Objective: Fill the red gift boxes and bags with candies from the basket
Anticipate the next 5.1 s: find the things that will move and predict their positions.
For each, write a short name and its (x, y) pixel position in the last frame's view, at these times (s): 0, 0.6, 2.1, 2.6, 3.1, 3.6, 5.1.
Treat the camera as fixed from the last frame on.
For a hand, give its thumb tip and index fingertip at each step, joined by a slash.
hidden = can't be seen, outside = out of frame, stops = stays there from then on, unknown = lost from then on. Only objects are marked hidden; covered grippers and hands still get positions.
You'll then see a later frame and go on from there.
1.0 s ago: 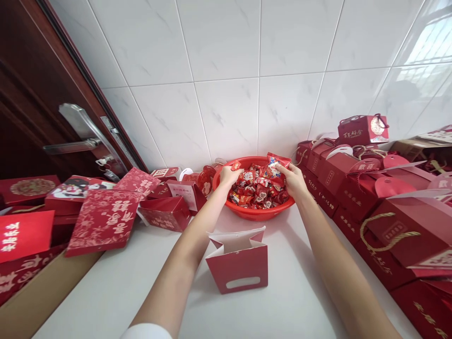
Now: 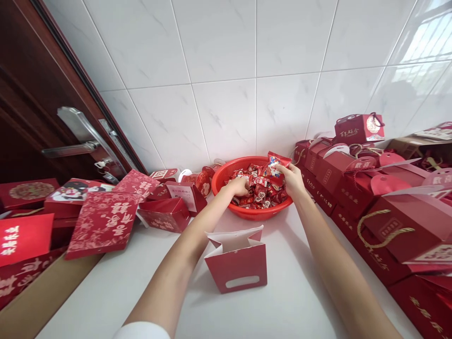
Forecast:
red gift box with oval window: (237, 263) (237, 263) (237, 263) (240, 253) (243, 224) (244, 230) (250, 234)
red snack packet with candies: (277, 164) (275, 165) (309, 144) (303, 150) (275, 171) (245, 192) (245, 208)
left hand: (247, 197)/(248, 192) (250, 168)/(251, 173) (251, 178)/(252, 180) (229, 229)/(236, 230) (242, 205)/(245, 203) (237, 216)/(242, 198) (238, 220)/(249, 203)
right hand: (274, 165)/(276, 164) (270, 168)/(274, 163) (295, 152)/(302, 134) (285, 163)/(296, 142) (268, 187)/(269, 169) (240, 208)/(247, 194) (248, 213)/(249, 213)

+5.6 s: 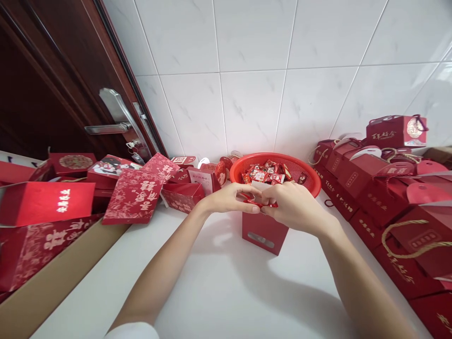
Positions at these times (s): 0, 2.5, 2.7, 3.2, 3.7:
left hand: (260, 212)/(267, 199) (261, 214)/(267, 199) (261, 211)/(267, 201) (262, 202)/(267, 190) (261, 201)/(255, 201)
right hand: (265, 204)/(267, 212) (261, 216)/(259, 216) (268, 199)/(264, 203) (276, 192)/(285, 206) (273, 199)/(291, 205)

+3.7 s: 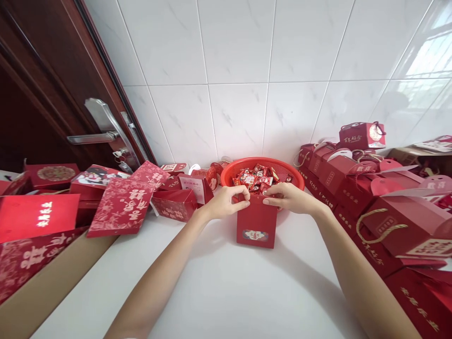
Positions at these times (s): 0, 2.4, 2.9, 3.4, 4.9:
red gift box with oval window: (257, 221) outside hidden hidden hidden
red gift box with pink wedding couple picture: (195, 187) (195, 187) (195, 187) (195, 187) (235, 237)
left hand: (251, 203)/(245, 203) (237, 229)/(237, 233) (239, 229)/(242, 234) (221, 206)/(226, 207) (228, 202)/(226, 206)
right hand: (261, 200)/(278, 205) outside outside (338, 242)/(332, 236) (262, 235)/(263, 211)

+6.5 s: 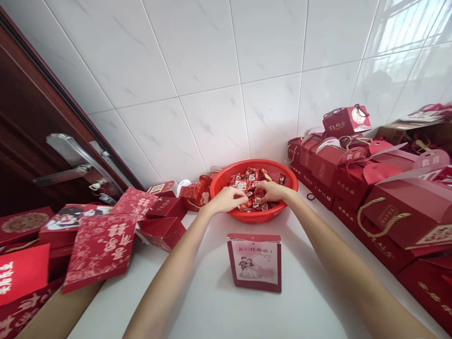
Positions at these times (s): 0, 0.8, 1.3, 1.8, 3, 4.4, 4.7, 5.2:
handful of red wrapped candies: hidden (262, 186) (263, 179) stops
left hand: (248, 201)/(248, 206) (247, 207)/(250, 204) (244, 191)/(252, 181) (247, 191)/(255, 188) (252, 215)/(255, 217) (251, 192)/(254, 183) (252, 191)/(254, 180) (253, 183)/(254, 178)
right hand: (261, 204)/(255, 196) (263, 194)/(261, 186) (262, 183)/(266, 174) (261, 182)/(267, 173) (263, 181)/(267, 173) (259, 177)/(265, 180) (258, 179)/(261, 180) (253, 178)/(256, 181)

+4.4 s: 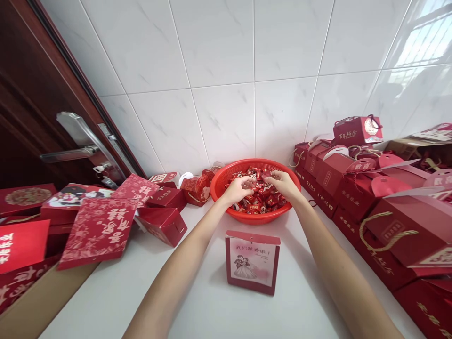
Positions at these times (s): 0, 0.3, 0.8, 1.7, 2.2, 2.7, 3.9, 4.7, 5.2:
handful of red wrapped candies: (267, 178) (266, 179) (265, 180) (277, 177) (277, 177) (272, 179) (280, 175) stops
left hand: (253, 192)/(257, 183) (255, 191)/(257, 180) (257, 183)/(258, 179) (248, 216)/(243, 212) (255, 210)/(255, 208) (256, 199)/(260, 188) (250, 180)/(254, 173) (250, 183)/(251, 163) (267, 214)/(272, 213)
right hand: (263, 178)/(269, 181) (263, 179)/(265, 182) (257, 178)/(260, 182) (269, 177)/(276, 172) (268, 177)/(273, 173) (262, 182)/(267, 176) (273, 174)/(277, 169) stops

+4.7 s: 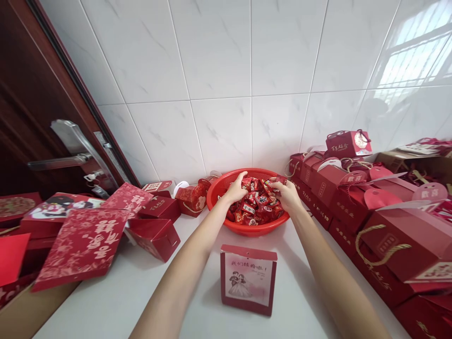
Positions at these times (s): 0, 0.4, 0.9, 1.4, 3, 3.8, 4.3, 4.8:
handful of red wrapped candies: (275, 185) (276, 185) (275, 186) (271, 187) (277, 187) (257, 186) (255, 185) (264, 178)
left hand: (247, 193)/(248, 172) (264, 225)/(269, 224) (254, 210)/(254, 208) (255, 186)/(252, 187) (262, 209)/(268, 192) (238, 186)/(235, 180) (235, 193)/(229, 181) (245, 255)/(257, 257)
right hand: (268, 184)/(272, 180) (271, 184)/(274, 179) (270, 183)/(273, 179) (264, 187)/(270, 183) (270, 176)/(277, 180) (256, 176)/(257, 178) (251, 175)/(250, 182) (268, 166)/(269, 173)

